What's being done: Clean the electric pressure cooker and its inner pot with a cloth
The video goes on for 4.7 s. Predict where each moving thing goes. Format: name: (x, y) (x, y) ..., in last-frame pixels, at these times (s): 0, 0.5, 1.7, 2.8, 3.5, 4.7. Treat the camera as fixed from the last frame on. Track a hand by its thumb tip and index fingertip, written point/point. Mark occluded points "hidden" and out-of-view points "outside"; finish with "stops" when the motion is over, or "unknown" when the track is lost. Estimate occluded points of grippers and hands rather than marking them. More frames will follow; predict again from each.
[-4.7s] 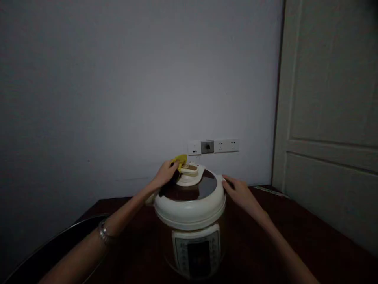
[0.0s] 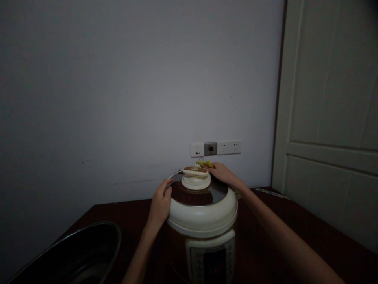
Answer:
yellow and grey cleaning cloth: (206, 165) (219, 179) (220, 176) (210, 229) (214, 207) (178, 165)
left hand: (171, 187)/(175, 181) (171, 186)/(174, 181) (172, 186)/(174, 182) (171, 186)/(174, 180) (208, 215)/(207, 207) (179, 171)/(180, 172)
right hand: (204, 167)/(203, 171) (214, 185)/(207, 181) (216, 182)/(211, 177) (220, 266)/(207, 238) (227, 210)/(219, 203) (232, 183)/(226, 176)

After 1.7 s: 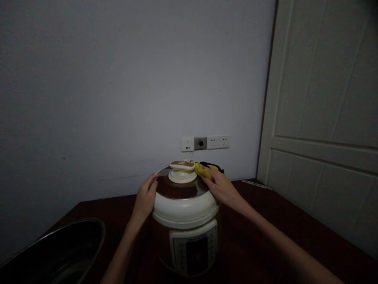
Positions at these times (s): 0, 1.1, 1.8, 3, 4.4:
yellow and grey cleaning cloth: (206, 170) (191, 220) (194, 200) (166, 159) (162, 152)
left hand: (157, 181)/(161, 177) (157, 180)/(161, 174) (188, 207)/(189, 200) (167, 166)/(168, 166) (161, 151)/(164, 151)
right hand: (202, 175)/(197, 171) (200, 253)/(188, 229) (205, 202)/(199, 196) (217, 176)/(213, 170) (218, 177)/(213, 170)

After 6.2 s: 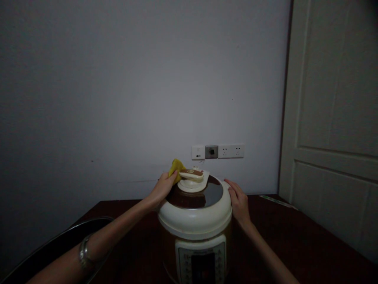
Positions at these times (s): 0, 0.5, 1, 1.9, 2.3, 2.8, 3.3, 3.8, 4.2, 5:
yellow and grey cleaning cloth: (175, 170) (188, 186) (192, 173) (200, 176) (197, 167) (188, 174) (194, 201) (200, 235) (194, 233) (234, 173)
left hand: (179, 171)/(181, 177) (189, 191)/(195, 191) (191, 178)/(197, 167) (200, 178)/(205, 173) (196, 162)/(196, 168) (188, 172)/(189, 175) (195, 204)/(197, 199) (196, 228)/(205, 216) (190, 221)/(192, 200) (149, 184)/(154, 183)
right hand: (230, 188)/(224, 181) (230, 188)/(224, 181) (230, 188)/(224, 181) (230, 188)/(223, 181) (230, 188)/(224, 180) (230, 188)/(223, 180) (238, 179)/(231, 175) (199, 243)/(194, 211) (198, 262)/(193, 223) (233, 175)/(238, 166)

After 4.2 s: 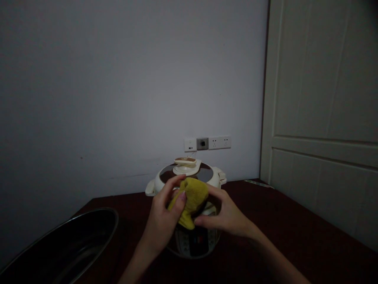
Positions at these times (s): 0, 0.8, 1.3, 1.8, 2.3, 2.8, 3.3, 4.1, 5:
yellow and grey cleaning cloth: (190, 200) (222, 160) (225, 170) (225, 170) (219, 195) (151, 196) (144, 182) (152, 230) (214, 211)
left hand: (186, 190)/(187, 177) (145, 173)/(150, 173) (151, 175)/(156, 175) (152, 175)/(156, 175) (151, 175)/(155, 175) (132, 183)/(137, 179) (122, 183)/(123, 179) (123, 179)/(124, 175) unknown
right hand: (194, 220)/(188, 194) (221, 160)/(225, 153) (223, 173)/(221, 175) (224, 170)/(220, 172) (217, 208)/(216, 191) (151, 209)/(153, 200) (137, 193)/(139, 190) (158, 233)/(155, 228) (216, 221)/(213, 205)

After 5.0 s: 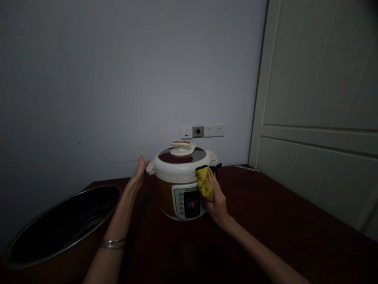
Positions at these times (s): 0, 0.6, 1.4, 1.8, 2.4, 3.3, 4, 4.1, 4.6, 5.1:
yellow and grey cleaning cloth: (205, 182) (150, 178) (224, 187) (216, 182) (218, 204) (203, 232) (157, 224) (144, 208) (159, 212) (177, 229)
right hand: (206, 190)/(204, 177) (147, 185)/(148, 181) (226, 182)/(224, 181) (211, 180)/(209, 177) (214, 199)/(213, 199) (200, 221)/(199, 220) (198, 235)/(197, 236) (211, 235)/(208, 234) (215, 241)/(214, 232) (216, 242)/(214, 232)

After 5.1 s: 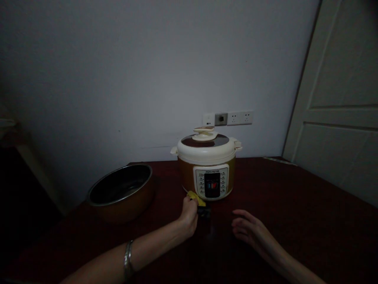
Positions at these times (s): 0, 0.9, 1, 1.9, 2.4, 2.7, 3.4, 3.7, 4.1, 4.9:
yellow and grey cleaning cloth: (198, 204) (242, 200) (244, 202) (219, 221) (217, 210) (212, 209) (219, 208) (217, 211) (227, 206) (238, 182)
left hand: (199, 204)/(197, 196) (238, 200)/(237, 193) (239, 204)/(238, 194) (213, 209)/(215, 210) (206, 203)/(208, 201) (200, 199)/(202, 199) (205, 202)/(206, 200) (206, 202)/(208, 201) (216, 203)/(218, 201) (230, 189)/(233, 186)
right hand: (235, 220)/(234, 213) (255, 222)/(258, 216) (259, 213)/(263, 209) (226, 217)/(223, 211) (228, 198)/(230, 199) (223, 200)/(226, 200) (228, 197)/(230, 196) (225, 198)/(226, 197) (230, 188)/(231, 185) (236, 160)/(234, 157)

